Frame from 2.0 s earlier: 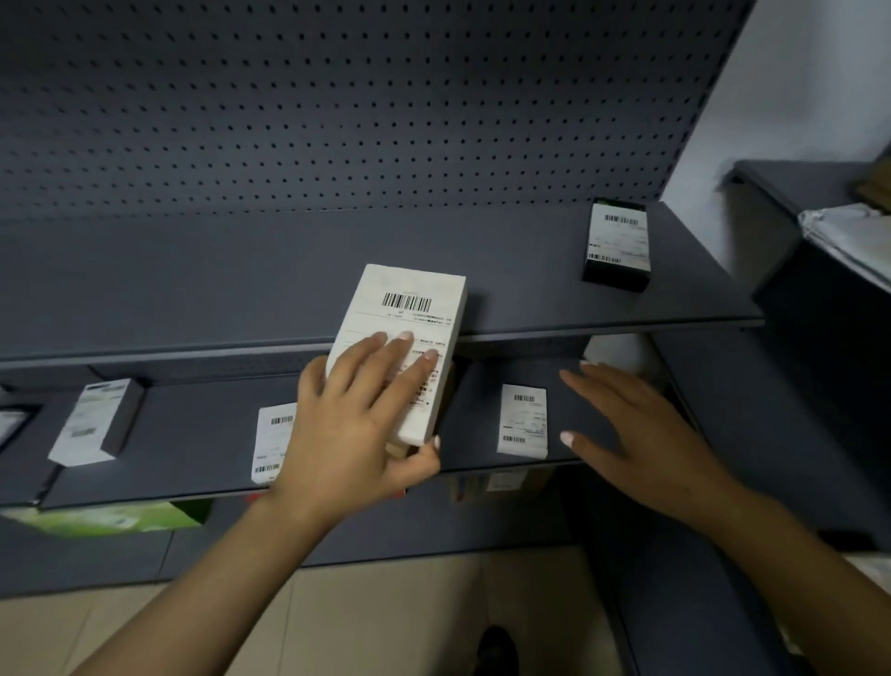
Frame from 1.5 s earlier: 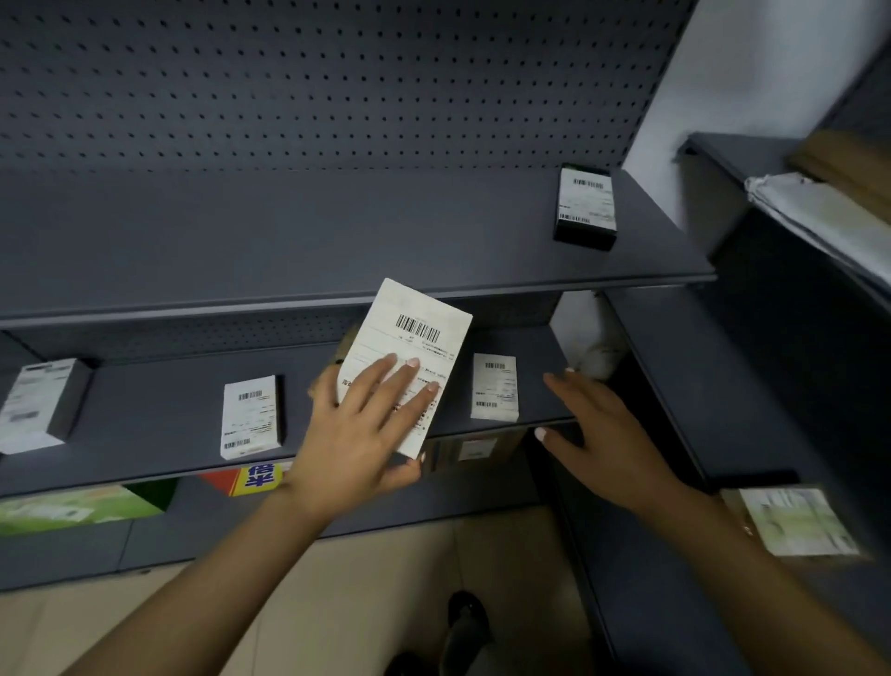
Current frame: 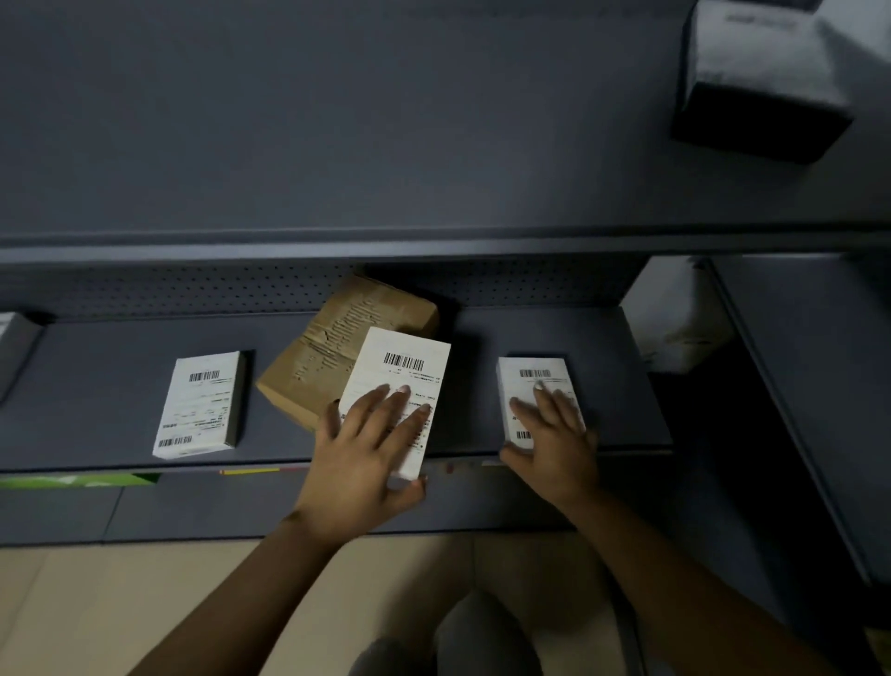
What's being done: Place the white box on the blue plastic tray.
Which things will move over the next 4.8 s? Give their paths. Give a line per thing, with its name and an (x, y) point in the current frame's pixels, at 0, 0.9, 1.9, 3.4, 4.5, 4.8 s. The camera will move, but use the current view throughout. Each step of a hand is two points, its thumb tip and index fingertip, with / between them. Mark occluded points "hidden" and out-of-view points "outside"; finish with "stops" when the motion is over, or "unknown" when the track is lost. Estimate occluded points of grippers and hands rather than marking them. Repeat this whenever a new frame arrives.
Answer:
white box with barcode label: (394, 397) outside hidden outside outside outside
white box with barcode label: (539, 397) outside hidden outside outside outside
left hand: (422, 480)/(418, 411) outside unknown
right hand: (504, 445)/(513, 399) outside unknown

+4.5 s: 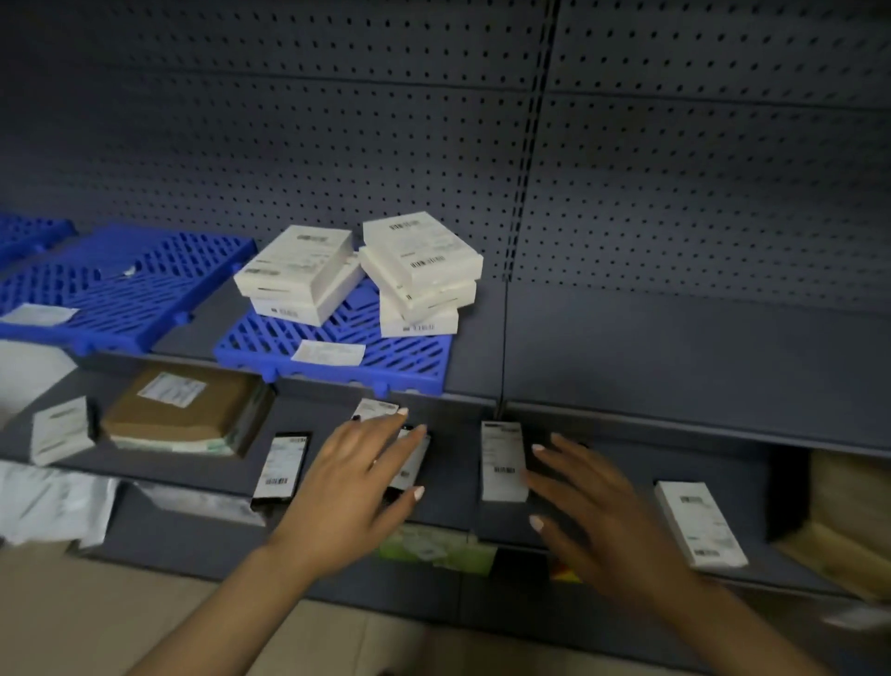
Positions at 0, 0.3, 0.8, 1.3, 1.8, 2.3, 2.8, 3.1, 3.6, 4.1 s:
white box with red-marked label: (503, 460) (503, 460) (503, 460) (503, 460) (503, 460) (503, 460) (503, 458) (511, 482) (524, 519) (460, 552)
white box with barcode label: (700, 524) (700, 524) (700, 524) (700, 524) (700, 524) (700, 524) (668, 512) (669, 523) (675, 553) (641, 542)
left hand: (418, 485)/(420, 429) (422, 541)/(421, 482) (492, 556)/(496, 498) (647, 576)/(626, 516) (661, 559)/(619, 498) (569, 522)/(541, 478) (542, 486)/(524, 453) (545, 520)/(534, 479) (551, 572)/(546, 522) (503, 627)/(489, 561)
right hand: (535, 511)/(521, 465) (537, 572)/(529, 526) (610, 607)/(609, 568) (768, 616)/(754, 571) (758, 588)/(751, 532) (682, 550)/(691, 508) (648, 547)/(649, 510) (654, 562)/(654, 522) (662, 598)/(659, 552) (629, 602)/(608, 541)

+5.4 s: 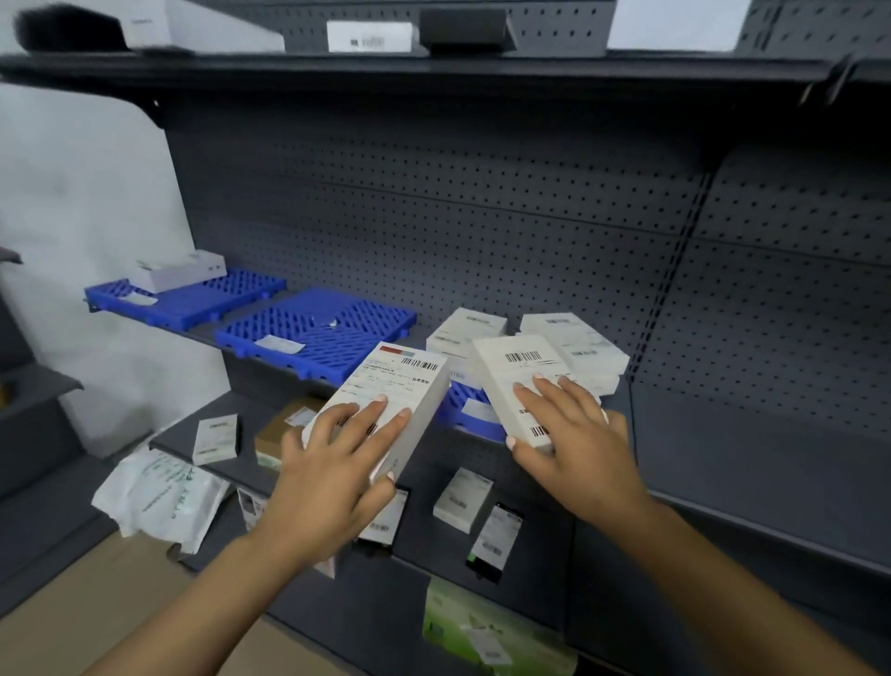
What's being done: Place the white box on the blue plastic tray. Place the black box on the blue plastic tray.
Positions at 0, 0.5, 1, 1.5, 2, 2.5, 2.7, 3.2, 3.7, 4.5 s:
white box with red-marked label: (381, 411) (367, 344) (349, 331) (213, 309) (183, 290) (220, 287) (232, 290) (233, 282) stops
white box with barcode label: (533, 386) (473, 323) (474, 324) (463, 324) stops
left hand: (390, 479)/(396, 420) (377, 378)/(383, 336) (349, 354)/(356, 318) (179, 334)/(198, 297) (141, 307)/(159, 276) (196, 283)/(209, 261) (211, 286)/(222, 266) (196, 269)/(207, 236) (130, 170)/(147, 123) (126, 74)/outside
right hand: (515, 437)/(518, 380) (453, 338)/(457, 309) (417, 331)/(426, 309) (206, 310)/(219, 264) (142, 301)/(150, 257) (199, 270)/(213, 240) (195, 265)/(216, 239) (183, 272)/(209, 240) (140, 195)/(159, 145) (132, 92)/(154, 18)

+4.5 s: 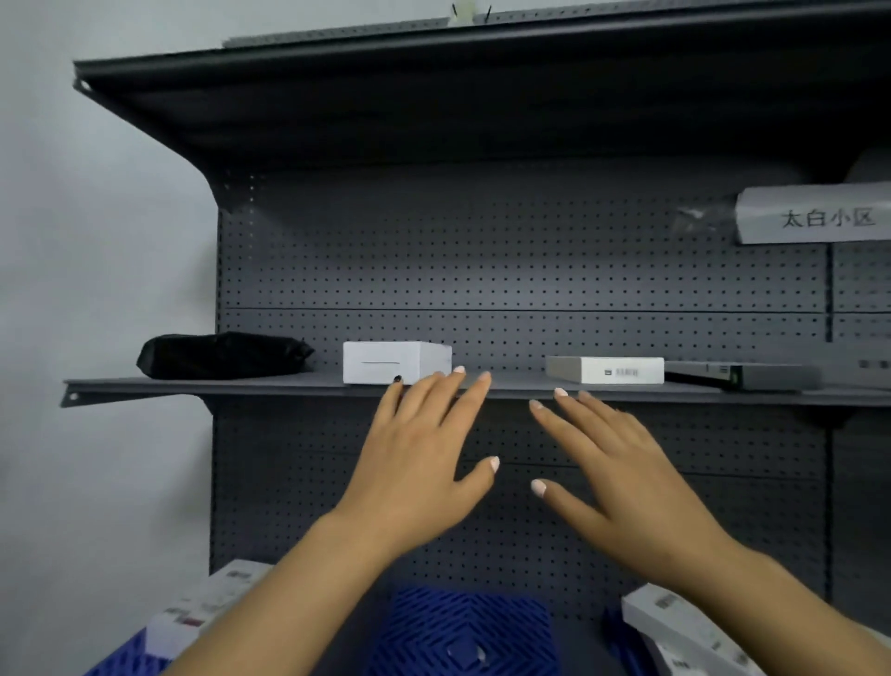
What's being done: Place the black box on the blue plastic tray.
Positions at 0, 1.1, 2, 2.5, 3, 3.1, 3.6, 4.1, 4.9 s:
thick white box with label: (395, 362) (463, 354) (494, 341) (492, 314) (493, 413) (486, 461) outside (562, 657) (609, 592)
white box with barcode label: (606, 369) (606, 369) (611, 358) (612, 353) (671, 424) (676, 464) outside outside (716, 614)
left hand: (499, 454)/(486, 365) (510, 380)/(502, 341) (541, 380)/(524, 347) (535, 362)/(520, 330) (532, 484)/(519, 434) (529, 538)/(515, 481) outside outside/(573, 675) (625, 653)/(604, 610)
right hand: (538, 483)/(533, 395) (580, 378)/(594, 328) (581, 386)/(583, 354) (577, 368)/(591, 357) (653, 488)/(657, 447) (659, 543)/(662, 492) outside outside (714, 657)/(700, 614)

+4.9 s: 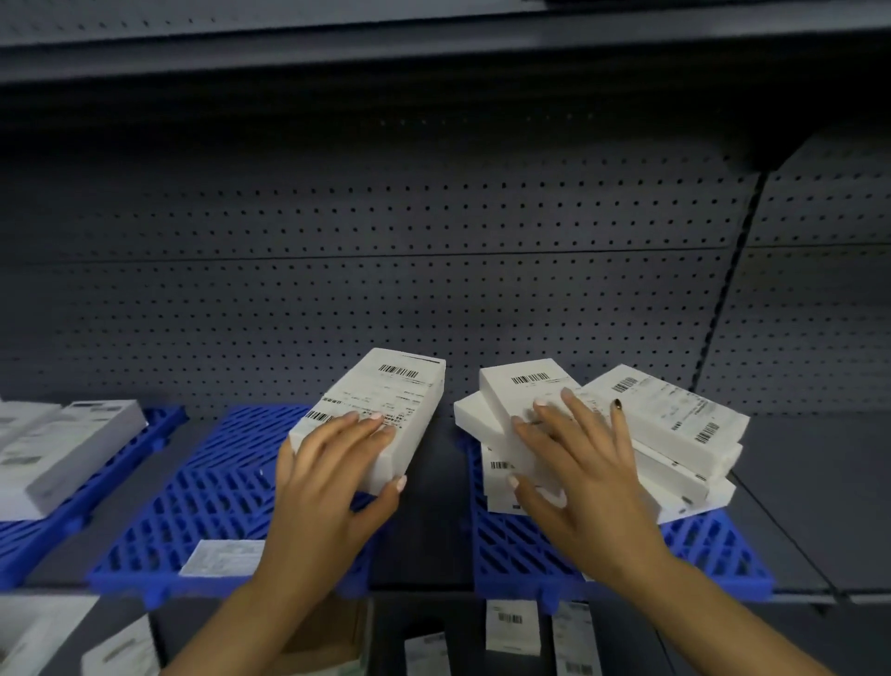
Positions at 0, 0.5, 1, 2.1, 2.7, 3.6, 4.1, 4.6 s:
thick white box with label: (372, 415) (258, 429) (41, 435) outside stops
left hand: (401, 478)/(390, 430) (254, 495)/(247, 446) outside outside (13, 427)/(64, 294) (702, 229)/outside outside outside
right hand: (515, 470)/(517, 422) (274, 505)/(271, 418) outside outside (77, 457)/(125, 343) (856, 242)/outside outside outside

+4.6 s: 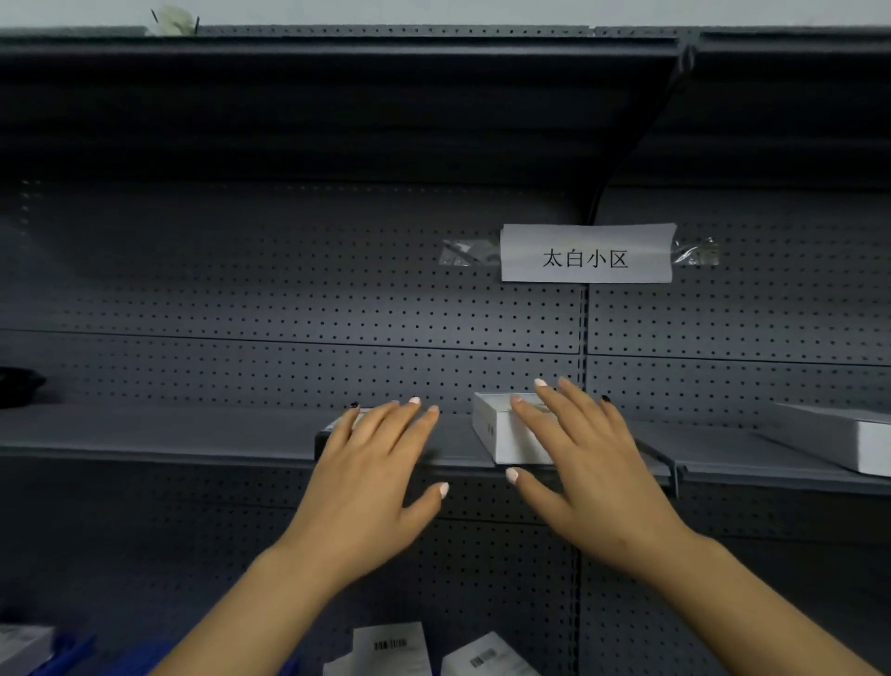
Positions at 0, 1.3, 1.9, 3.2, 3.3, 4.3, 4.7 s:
slim black box with white label: (338, 433) (317, 540) outside outside outside outside outside
long white box with red and blue marked label: (515, 426) (558, 604) outside outside outside outside outside
left hand: (446, 483)/(431, 412) outside/(362, 614) outside outside outside outside outside
right hand: (514, 467)/(512, 393) outside outside outside outside outside outside

